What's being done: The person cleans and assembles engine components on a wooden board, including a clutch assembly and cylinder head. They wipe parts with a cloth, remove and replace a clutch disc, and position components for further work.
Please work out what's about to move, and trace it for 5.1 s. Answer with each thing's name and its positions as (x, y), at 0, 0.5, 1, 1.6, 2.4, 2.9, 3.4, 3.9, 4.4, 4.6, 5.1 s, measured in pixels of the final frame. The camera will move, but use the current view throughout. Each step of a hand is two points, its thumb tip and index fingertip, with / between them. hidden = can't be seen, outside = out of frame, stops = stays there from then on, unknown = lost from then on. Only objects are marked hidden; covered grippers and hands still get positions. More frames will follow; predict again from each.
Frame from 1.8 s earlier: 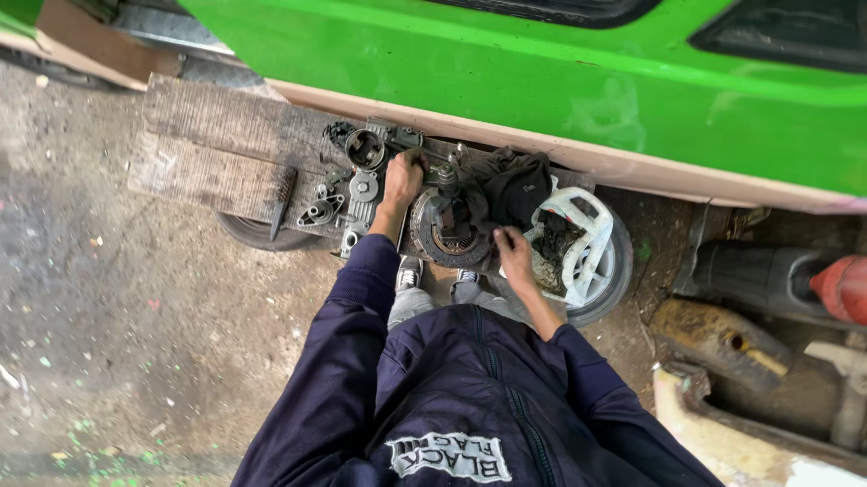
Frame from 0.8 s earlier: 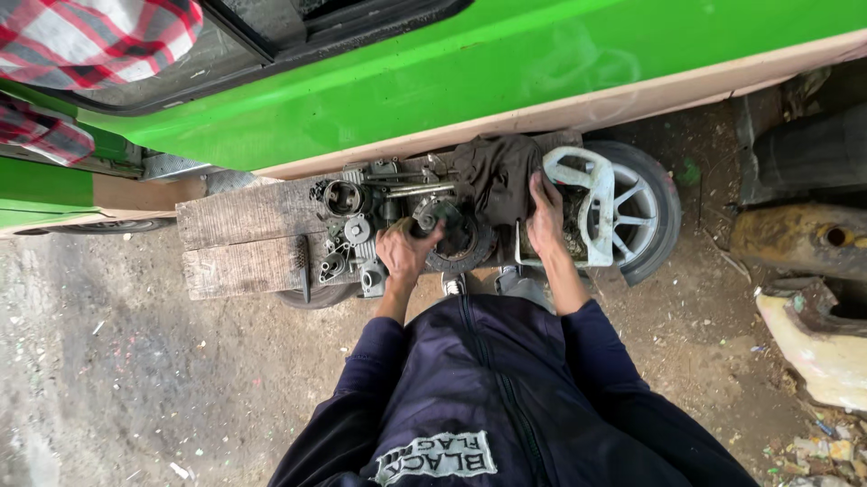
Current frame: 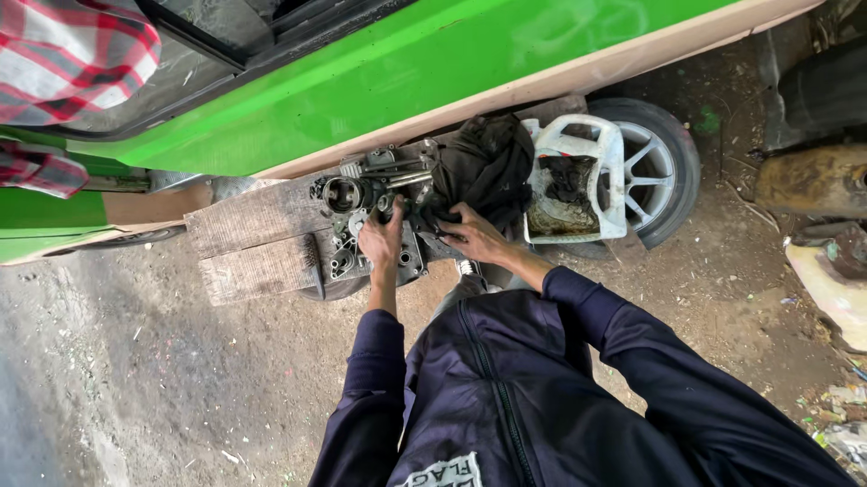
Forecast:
right hand: (442, 239)/(435, 221) (474, 231)/(459, 219) (474, 239)/(452, 220) (472, 216)/(438, 198) (464, 254)/(447, 204) (450, 264)/(459, 215) (466, 203)/(434, 189) (446, 188)/(422, 185) (485, 209)/(445, 203) (510, 217)/(474, 205) (499, 251)/(458, 235)

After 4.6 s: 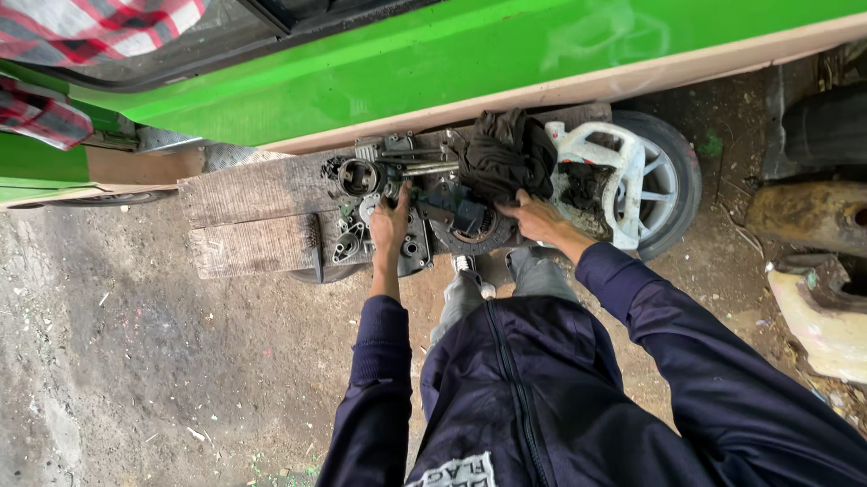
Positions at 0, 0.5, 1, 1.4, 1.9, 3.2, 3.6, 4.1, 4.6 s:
left hand: (409, 175)/(389, 182) (408, 174)/(380, 185) (416, 169)/(388, 177) (461, 185)/(429, 179) (479, 266)/(474, 228) (433, 240)/(420, 239) (438, 227)/(412, 221) (437, 215)/(426, 226) (432, 214)/(427, 233)
right hand: (524, 218)/(488, 201) (509, 250)/(470, 231) (524, 213)/(524, 183) (566, 184)/(575, 158) (500, 224)/(487, 201) (465, 206)/(463, 192) (538, 187)/(545, 159) (459, 217)/(449, 206) (458, 181)/(457, 183)

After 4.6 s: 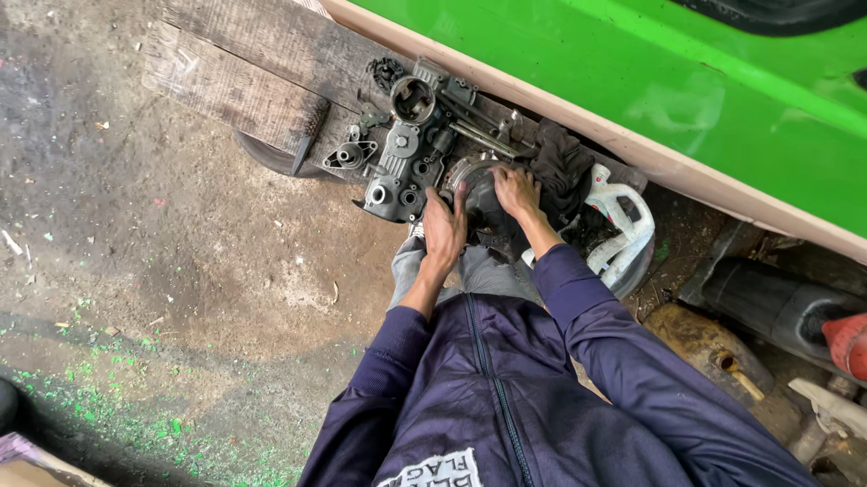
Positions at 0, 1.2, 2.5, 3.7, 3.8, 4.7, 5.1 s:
left hand: (464, 184)/(442, 197) (459, 185)/(436, 194) (459, 185)/(431, 189) (411, 212)/(395, 208) (417, 208)/(409, 210) (463, 146)/(477, 150) (473, 145)/(486, 144)
right hand: (495, 166)/(488, 165) (490, 219)/(473, 198) (495, 165)/(493, 163) (498, 217)/(499, 204) (497, 215)/(499, 205) (491, 184)/(487, 162) (493, 199)/(485, 188)

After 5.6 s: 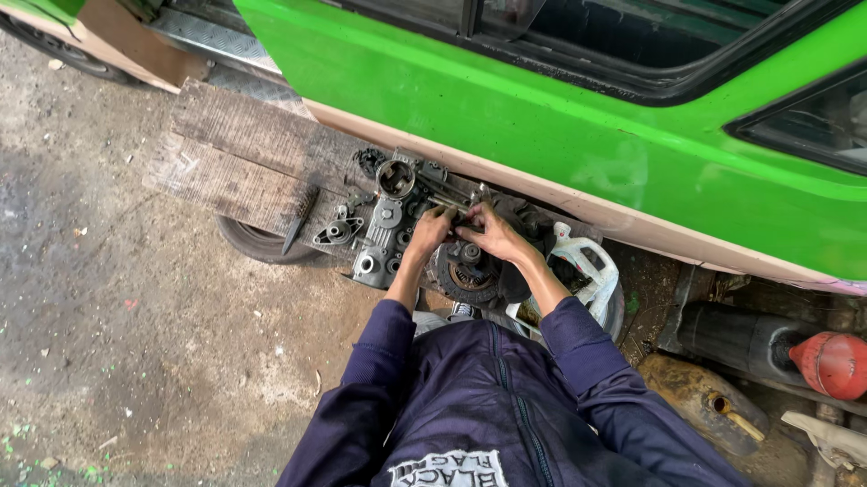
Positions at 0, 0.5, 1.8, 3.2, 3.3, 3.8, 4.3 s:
left hand: (456, 200)/(456, 205) (447, 201)/(446, 216) (449, 205)/(453, 217) (464, 211)/(453, 204) (470, 215)/(441, 207) (461, 215)/(446, 201) (454, 214)/(442, 205)
right hand: (455, 230)/(469, 212) (459, 238)/(472, 223) (478, 217)/(477, 220) (467, 220)/(465, 216) (470, 219)/(466, 219) (476, 235)/(474, 226) (474, 237)/(472, 227)

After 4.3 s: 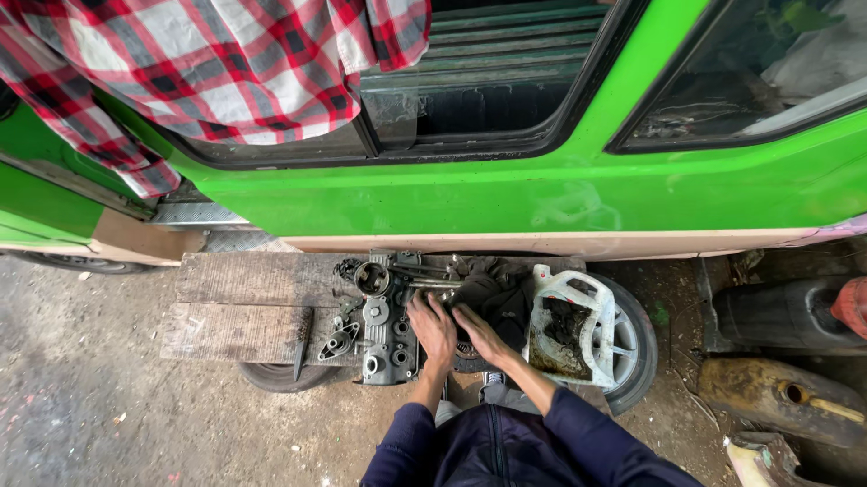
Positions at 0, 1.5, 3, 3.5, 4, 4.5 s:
left hand: (431, 292)/(420, 287) (448, 295)/(418, 275) (460, 317)/(417, 273) (465, 316)/(425, 270) (471, 317)/(435, 275) (470, 316)/(432, 274)
right hand: (455, 307)/(456, 297) (471, 348)/(469, 331) (440, 329)/(465, 308) (449, 329)/(468, 304) stops

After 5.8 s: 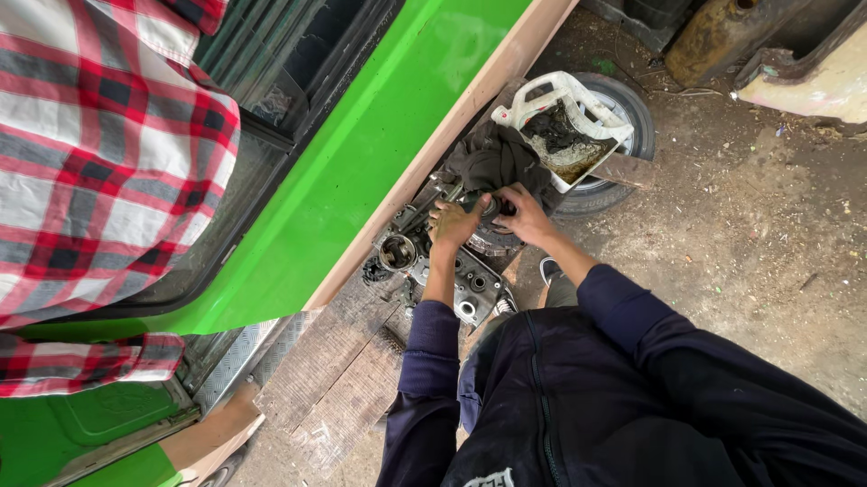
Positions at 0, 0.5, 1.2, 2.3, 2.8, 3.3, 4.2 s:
left hand: (493, 194)/(434, 201) (478, 189)/(438, 204) (458, 206)/(441, 203) stops
right hand: (491, 223)/(491, 196) (510, 214)/(496, 190) (500, 187)/(492, 175) (479, 190)/(487, 183) (494, 189)/(495, 182) (486, 191)/(493, 182) (511, 194)/(504, 183)

